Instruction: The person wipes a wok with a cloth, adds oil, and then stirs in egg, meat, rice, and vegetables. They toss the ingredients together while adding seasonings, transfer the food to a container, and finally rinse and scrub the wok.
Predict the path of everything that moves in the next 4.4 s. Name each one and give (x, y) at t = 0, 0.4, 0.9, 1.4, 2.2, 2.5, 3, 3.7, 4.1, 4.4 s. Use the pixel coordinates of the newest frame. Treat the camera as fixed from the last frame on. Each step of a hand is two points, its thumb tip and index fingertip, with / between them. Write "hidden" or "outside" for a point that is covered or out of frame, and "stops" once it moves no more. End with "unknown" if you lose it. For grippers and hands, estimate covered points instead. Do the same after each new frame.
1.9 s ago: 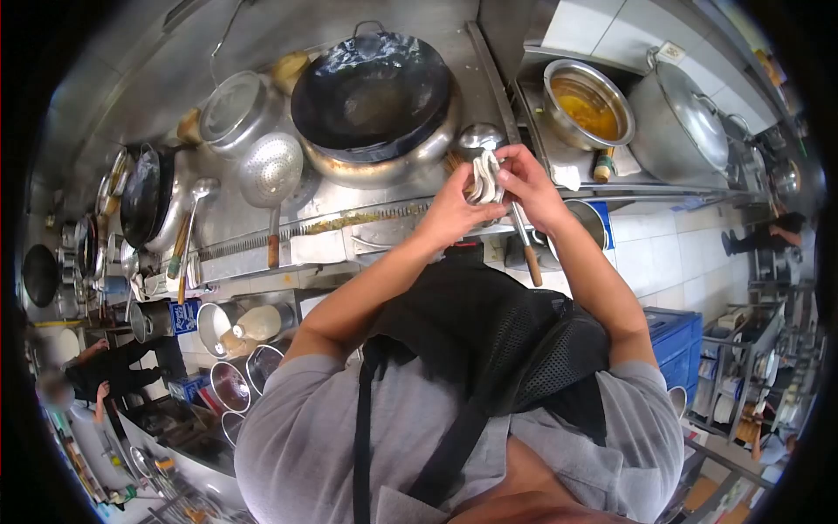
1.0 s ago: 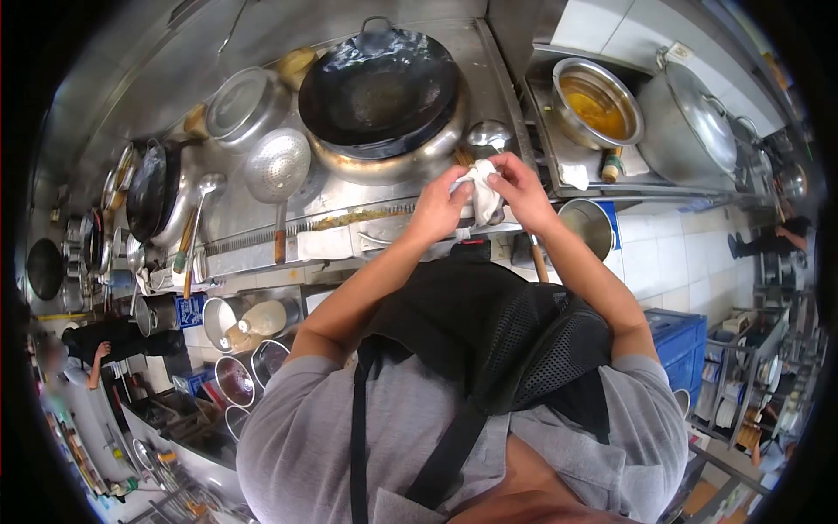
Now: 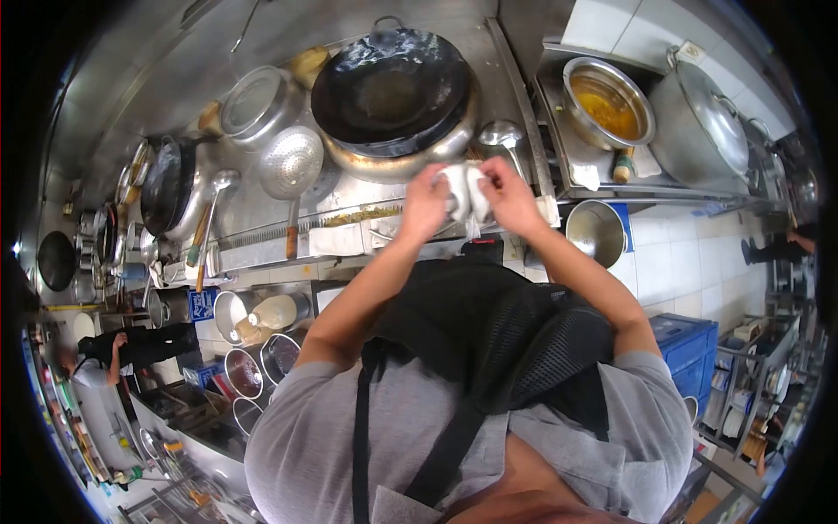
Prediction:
white cloth: (465, 191) (465, 190) (501, 196) (493, 217) (470, 210) (470, 168) (497, 161) (451, 228) (424, 290) (389, 386)
left hand: (444, 177)/(450, 169) (470, 186)/(462, 175) (475, 194)/(478, 169) (470, 228)/(474, 207) (479, 199)/(481, 180) (463, 153)/(480, 153) (514, 175)/(499, 146) (466, 236)/(440, 226) (443, 313)/(412, 296) (409, 416)/(374, 397)
right hand: (480, 183)/(481, 171) (477, 203)/(473, 185) (543, 197)/(527, 185) (510, 191)/(501, 189) (494, 201)/(478, 187) (536, 199)/(489, 152) (513, 209)/(505, 151) (465, 257)/(450, 223) (430, 318)/(413, 283) (390, 394)/(369, 358)

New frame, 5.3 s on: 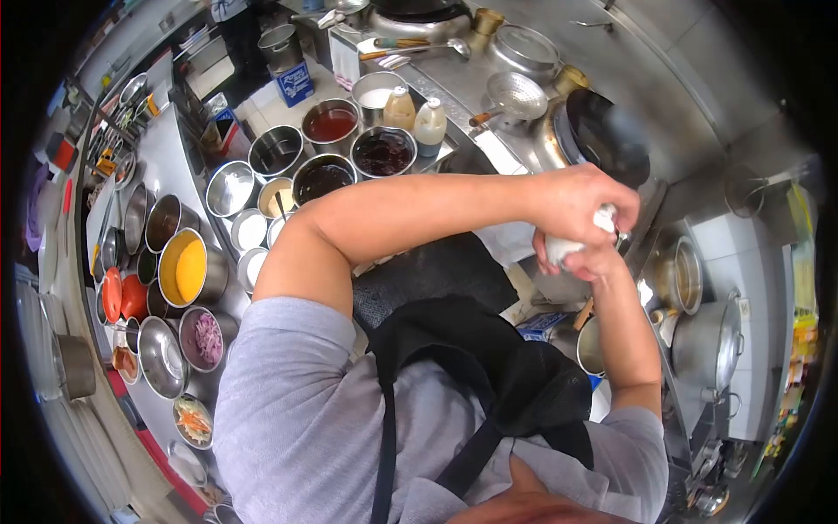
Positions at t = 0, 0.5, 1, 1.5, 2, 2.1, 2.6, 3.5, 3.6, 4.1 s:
white cloth: (583, 236) hidden hidden hidden hidden hidden hidden (505, 200) (502, 214) (517, 216)
left hand: (603, 243)/(616, 235) (584, 175)/(588, 163) (543, 145)/(539, 133) (608, 233)/(620, 218) (608, 297)/(616, 293) (627, 280)/(637, 277) (608, 145)/(615, 131) (509, 175)/(500, 159) (500, 190)/(496, 180) (523, 221)/(514, 195)
right hand: (568, 272)/(543, 245) (541, 181)/(548, 166) (515, 164)/(522, 151) (579, 169)/(544, 157) (625, 203)/(574, 208) (634, 191)/(587, 193) (598, 137)/(574, 135) (518, 178)/(499, 187) (512, 202)/(494, 208) (522, 226)/(521, 208)

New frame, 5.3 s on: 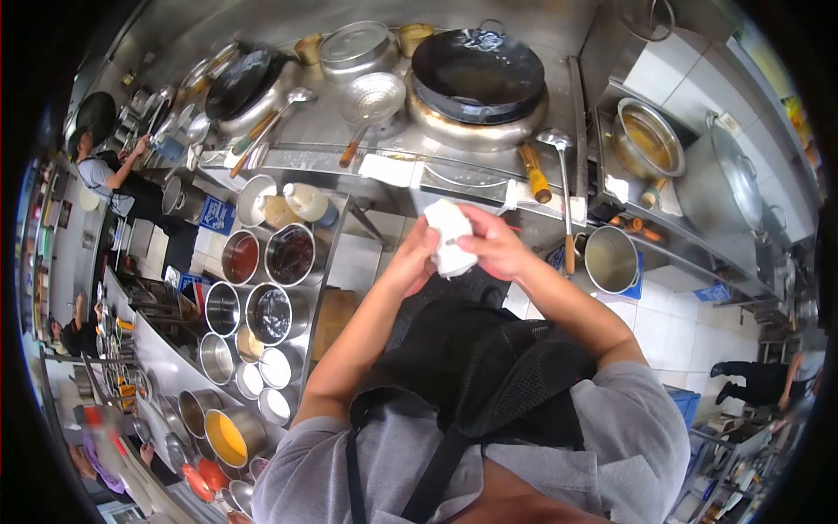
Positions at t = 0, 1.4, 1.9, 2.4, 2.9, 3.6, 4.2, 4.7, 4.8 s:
white cloth: (449, 237) (451, 108) (469, 113) (461, 104) (495, 97) (613, 113) (647, 122) (638, 117) (638, 115)
large black wok: (478, 73) (478, 57) (478, 59) (487, 61) (517, 64) (619, 77) (643, 84) (631, 80) (631, 79)
left hand: (435, 227)/(445, 215) (443, 91)/(455, 102) (472, 105)/(475, 108) (462, 93)/(467, 99) (493, 83)/(500, 89) (617, 101)/(608, 103) (653, 118)/(637, 110) (643, 110)/(629, 104) (641, 108)/(630, 102)
right hand: (465, 234)/(448, 203) (615, 266)/(616, 262) (575, 317)/(572, 315) (578, 297)/(578, 292) (602, 364)/(601, 358) (635, 359)/(633, 354) (636, 360)/(633, 354) (639, 354)/(637, 349) (637, 353)/(635, 347)

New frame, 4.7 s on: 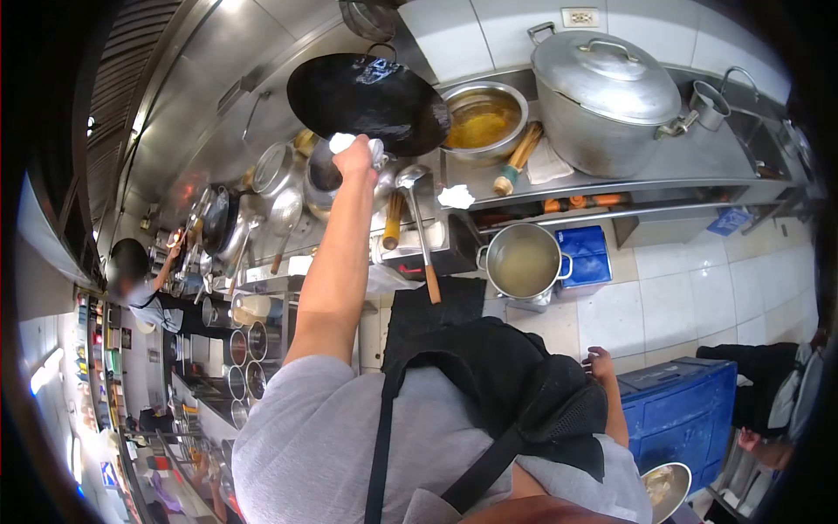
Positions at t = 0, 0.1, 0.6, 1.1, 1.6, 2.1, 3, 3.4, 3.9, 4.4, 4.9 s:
white cloth: (359, 148) (357, 147) (345, 159) (310, 201) (300, 204) (286, 241) (303, 261) stops
large black wok: (368, 105) (369, 104) (369, 112) (361, 151) (333, 164) (339, 158) stops
steel ladle with wooden handle: (422, 232) (422, 232) (422, 232) (422, 232) (423, 225) (427, 220) (358, 152) (340, 177) (373, 134) (368, 132) (348, 166)
left hand: (362, 137)/(356, 139) (361, 136)/(356, 138) (347, 147)/(348, 148) (314, 189)/(320, 189) (306, 196)/(312, 197) (293, 241)/(297, 239) (301, 286)/(292, 282) (316, 347)/(320, 348) (305, 302)/(305, 302) (316, 323)/(318, 323) (327, 372)/(329, 371)
right hand: (589, 355)/(589, 348) (585, 355)/(584, 348) (568, 352)/(567, 344) (503, 310)/(503, 306) (430, 303)/(443, 283) (431, 281)/(437, 280) (351, 177)/(350, 155) (335, 182)/(332, 178) (344, 177)/(365, 156) (350, 192)/(356, 157) (335, 188)/(339, 170)

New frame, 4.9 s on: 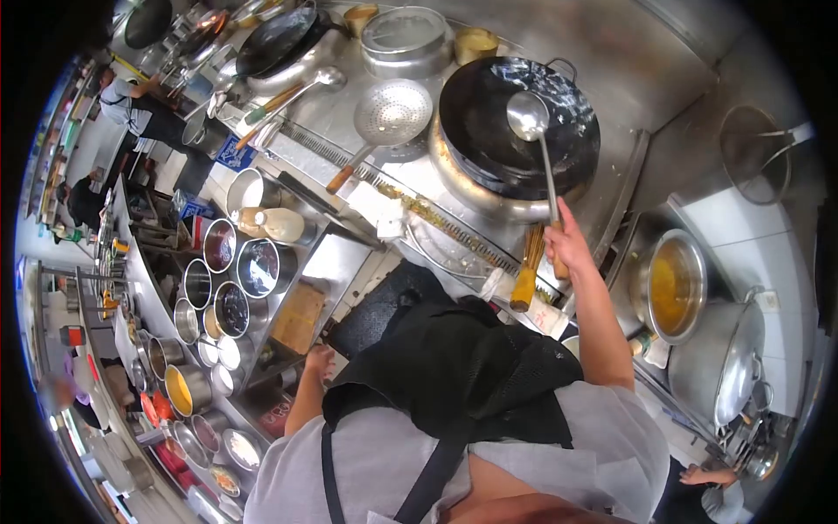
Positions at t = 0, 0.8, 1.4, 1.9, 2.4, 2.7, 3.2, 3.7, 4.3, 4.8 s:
steel ladle with wooden handle: (547, 177) (670, 336) (461, 166) (183, 363) (181, 402) (178, 395) (158, 358) (512, 243) (517, 193) (662, 335)
left hand: (333, 350)/(333, 346) (316, 318)/(316, 314) (310, 378)/(302, 372) (274, 498)/(271, 498) (283, 493)/(284, 491) outside (208, 458)/(208, 458) (215, 381)/(216, 381) (323, 326)/(324, 321) (368, 347)/(379, 325)
right hand: (546, 231)/(558, 200) (631, 381)/(667, 354) (499, 219)/(487, 202) (220, 388)/(212, 371) (193, 411)/(184, 401) (189, 407)/(177, 394) (182, 383)/(175, 357) (496, 264)/(534, 243) (532, 225)/(527, 205) (638, 366)/(663, 342)

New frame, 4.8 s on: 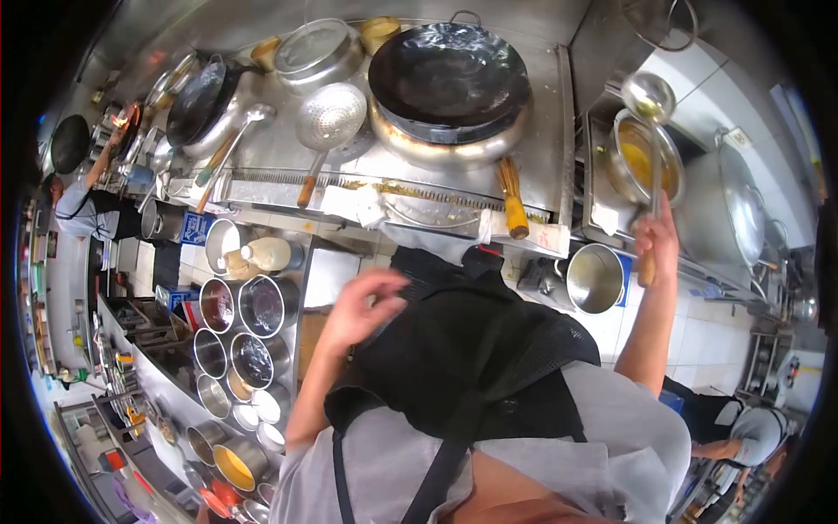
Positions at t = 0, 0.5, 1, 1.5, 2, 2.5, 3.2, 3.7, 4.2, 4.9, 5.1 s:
steel ladle with wooden handle: (655, 170) (633, 136) (492, 109) (532, 122) (640, 159) (502, 110) (595, 110) (575, 131) (455, 106) (378, 163) (225, 272)
left hand: (398, 308)/(400, 282) (433, 417)/(440, 418) outside (291, 340)/(294, 335) (336, 384)/(339, 384) (332, 379)/(333, 376) (319, 388)/(319, 382) (342, 383)/(347, 382) (366, 440)/(359, 436) outside outside
right hand: (651, 217)/(660, 191) (612, 191)/(630, 163) (487, 140)/(498, 112) (567, 163)/(554, 140) (627, 219)/(644, 180) (495, 140)/(503, 114) (611, 167)/(610, 135) (584, 195)/(590, 156) (481, 146)/(468, 116) (377, 200)/(381, 170) (286, 293)/(281, 289)

